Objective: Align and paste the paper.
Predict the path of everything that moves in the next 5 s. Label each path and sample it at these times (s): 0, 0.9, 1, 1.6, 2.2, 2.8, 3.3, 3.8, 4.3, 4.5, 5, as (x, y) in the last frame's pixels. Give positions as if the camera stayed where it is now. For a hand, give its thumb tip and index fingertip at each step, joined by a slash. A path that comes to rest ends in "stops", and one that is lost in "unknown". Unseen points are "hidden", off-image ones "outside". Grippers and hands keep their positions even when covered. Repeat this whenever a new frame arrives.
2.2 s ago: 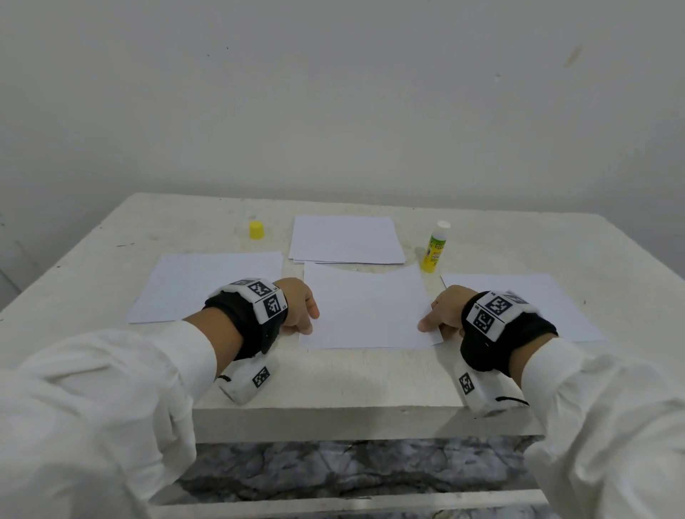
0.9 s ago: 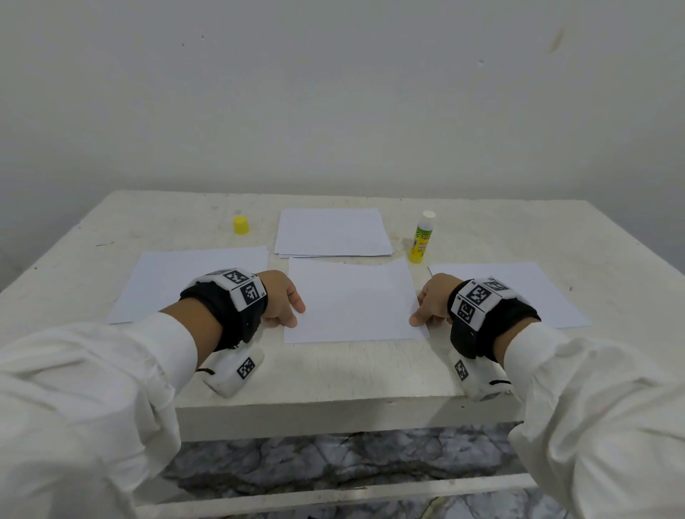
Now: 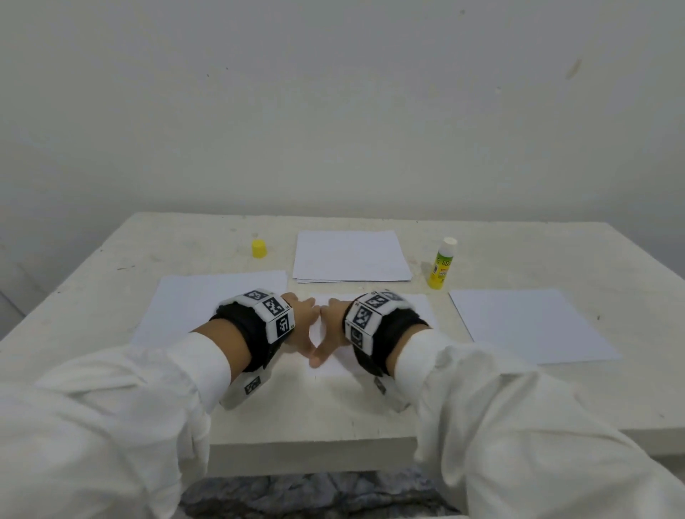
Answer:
white paper sheet: (340, 337) (340, 337) (340, 337) (340, 337) (340, 337) (370, 332) (354, 270) (348, 258) stops
left hand: (319, 355)/(317, 308) (416, 376)/(411, 297) (407, 374)/(401, 297) (318, 376)/(314, 293) (319, 377)/(311, 302) (314, 337)/(327, 314) (302, 274)/(306, 261) (325, 291)/(305, 246) (346, 284)/(328, 267) (411, 307)/(392, 303) (496, 337)/(459, 293)
right hand: (313, 366)/(324, 315) (407, 368)/(408, 299) (411, 369)/(411, 296) (345, 371)/(307, 335) (437, 368)/(412, 297) (433, 367)/(418, 314) (400, 280)/(401, 270) (367, 295)/(389, 271) (380, 296)/(389, 279) (447, 331)/(458, 329) (539, 354)/(560, 337)

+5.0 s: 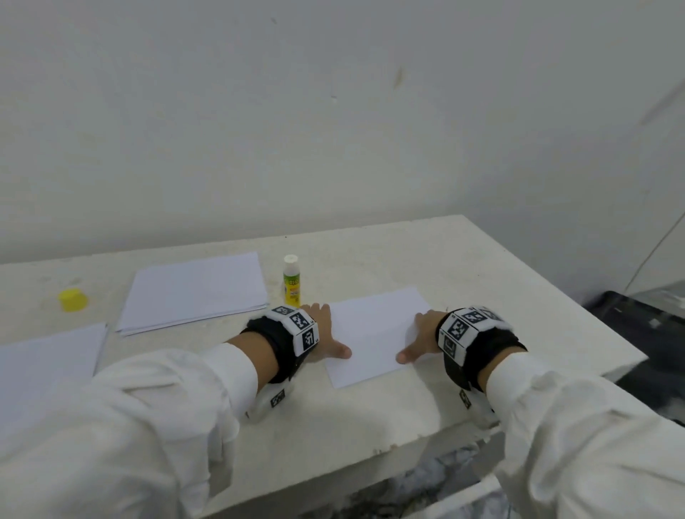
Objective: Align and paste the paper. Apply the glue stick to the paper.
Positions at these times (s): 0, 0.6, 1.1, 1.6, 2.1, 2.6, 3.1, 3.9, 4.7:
yellow glue stick: (291, 281) (291, 281) (291, 281) (291, 281) (291, 281) (291, 281) (291, 281) (291, 281) (213, 286)
white paper sheet: (377, 334) (377, 334) (377, 334) (377, 334) (387, 333) (385, 337) (400, 333) (237, 384) (33, 434)
left hand: (353, 351)/(321, 309) (355, 348)/(324, 306) (354, 333)/(329, 295) (369, 347)/(344, 316) (367, 357)/(336, 301) (347, 343)/(350, 321) (340, 353)/(349, 342) (186, 395)/(205, 365) (144, 425)/(158, 364)
right hand: (393, 360)/(418, 335) (386, 364)/(417, 349) (395, 360)/(422, 347) (394, 359)/(418, 347) (385, 358)/(415, 350) (393, 359)/(409, 353) (390, 386)/(378, 368) (314, 302)/(331, 284) (207, 295)/(224, 282)

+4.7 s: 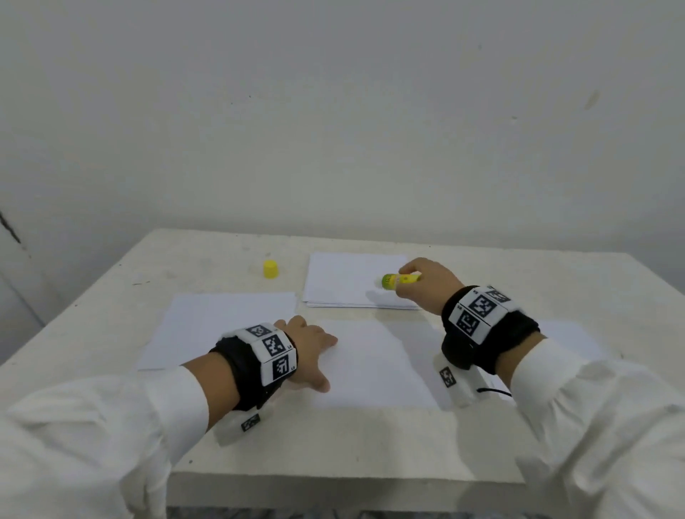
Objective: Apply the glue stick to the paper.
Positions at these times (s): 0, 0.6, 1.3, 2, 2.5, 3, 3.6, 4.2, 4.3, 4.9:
yellow glue stick: (400, 280) (345, 301) (439, 295) (336, 351) (417, 366) (458, 314) (441, 304) (474, 359) (476, 360) (466, 282)
left hand: (332, 383)/(335, 336) (332, 391)/(333, 344) (333, 393)/(321, 332) (324, 403)/(331, 335) (324, 403)/(315, 338) (324, 402)/(332, 326) (423, 385)/(406, 330) (422, 382)/(404, 322) (422, 381)/(404, 321) (425, 385)/(410, 338)
right hand: (395, 287)/(404, 279) (336, 299)/(354, 301) (431, 298)/(443, 304) (328, 352)/(346, 355) (405, 368)/(423, 369) (446, 315)/(467, 319) (428, 303)/(450, 304) (457, 360)/(477, 361) (465, 362)/(476, 363) (460, 295)/(464, 278)

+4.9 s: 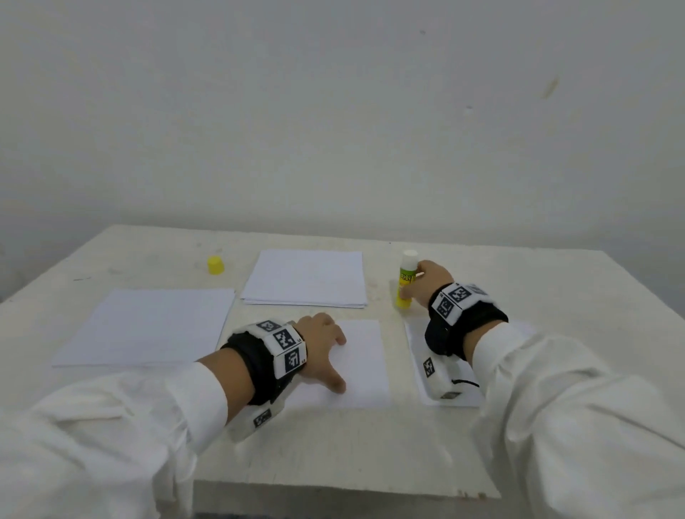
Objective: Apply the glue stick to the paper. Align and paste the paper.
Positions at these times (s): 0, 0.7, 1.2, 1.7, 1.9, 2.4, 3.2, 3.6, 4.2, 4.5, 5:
white paper sheet: (152, 325) (152, 325) (152, 325) (143, 324) (137, 325) (130, 318) (107, 319) (106, 309) (214, 317) (294, 345) (296, 356)
left hand: (347, 387)/(343, 337) (332, 373)/(340, 332) (188, 337)/(177, 331) (119, 348)/(119, 317) (120, 348)/(117, 319) (122, 348)/(123, 300) (91, 341)/(62, 339) (87, 328)/(65, 334) (170, 317)/(164, 291) (244, 358)/(249, 350) (242, 377)/(253, 368)
right hand: (401, 293)/(409, 275) (415, 321)/(416, 315) (245, 322)/(270, 309) (194, 333)/(236, 298) (188, 336)/(232, 305) (183, 332)/(204, 327) (183, 323)/(204, 325) (188, 318)/(190, 317) (290, 332)/(300, 324) (357, 359)/(375, 354) (366, 371)/(374, 363)

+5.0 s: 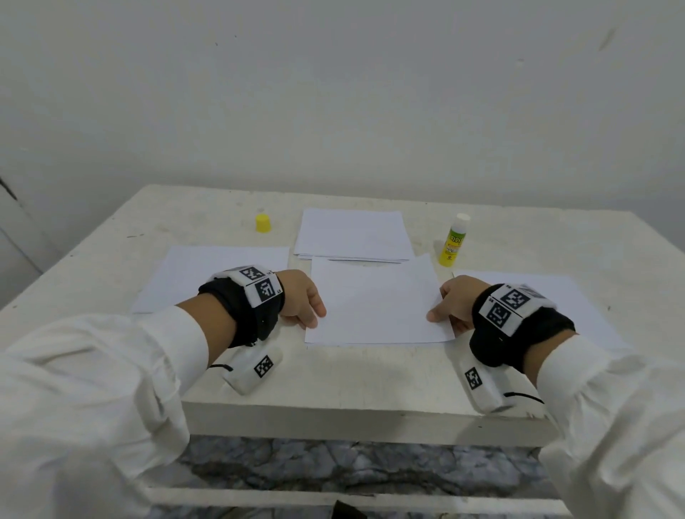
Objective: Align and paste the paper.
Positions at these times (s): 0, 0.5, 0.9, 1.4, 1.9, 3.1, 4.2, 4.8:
left hand: (313, 323)/(322, 316) (314, 327)/(321, 319) (314, 326)/(321, 318) (312, 328)/(321, 320) (310, 327)/(320, 320) (314, 328)/(322, 320) (318, 330)/(313, 274) (416, 347)/(402, 274)
right hand: (427, 318)/(435, 311) (428, 321)/(434, 313) (433, 324)/(441, 318) (433, 326)/(444, 319) (432, 324)/(445, 317) (437, 327)/(447, 318) (412, 334)/(408, 267) (416, 344)/(415, 268)

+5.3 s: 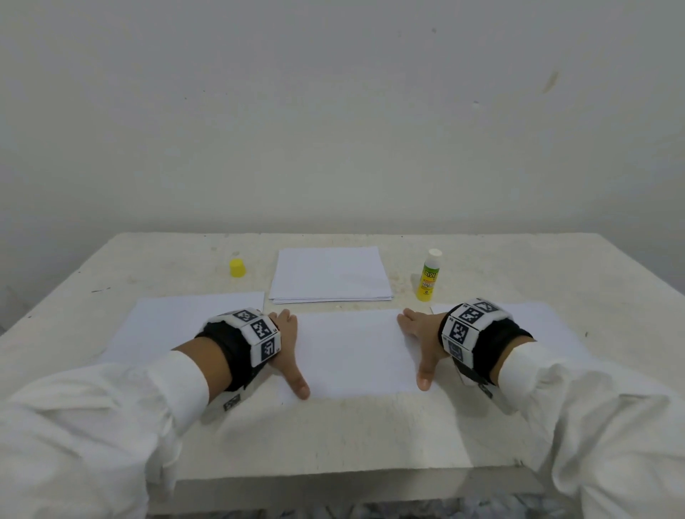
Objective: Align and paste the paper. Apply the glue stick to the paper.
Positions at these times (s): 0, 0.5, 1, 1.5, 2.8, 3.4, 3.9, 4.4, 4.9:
white paper sheet: (351, 353) (351, 353) (351, 353) (351, 353) (351, 353) (351, 350) (334, 277) (327, 272) (333, 271)
left hand: (308, 391)/(289, 318) (298, 378)/(298, 296) (308, 385)/(287, 295) (305, 385)/(286, 291) (302, 381)/(290, 322) (302, 354)/(308, 308) (289, 282)/(292, 263) (301, 309)/(290, 267) (328, 301)/(307, 294)
right hand: (418, 379)/(402, 309) (427, 386)/(396, 317) (424, 386)/(395, 316) (424, 382)/(396, 318) (418, 380)/(397, 307) (420, 384)/(389, 315) (381, 284)/(380, 271) (357, 309)/(373, 283) (372, 320)/(377, 299)

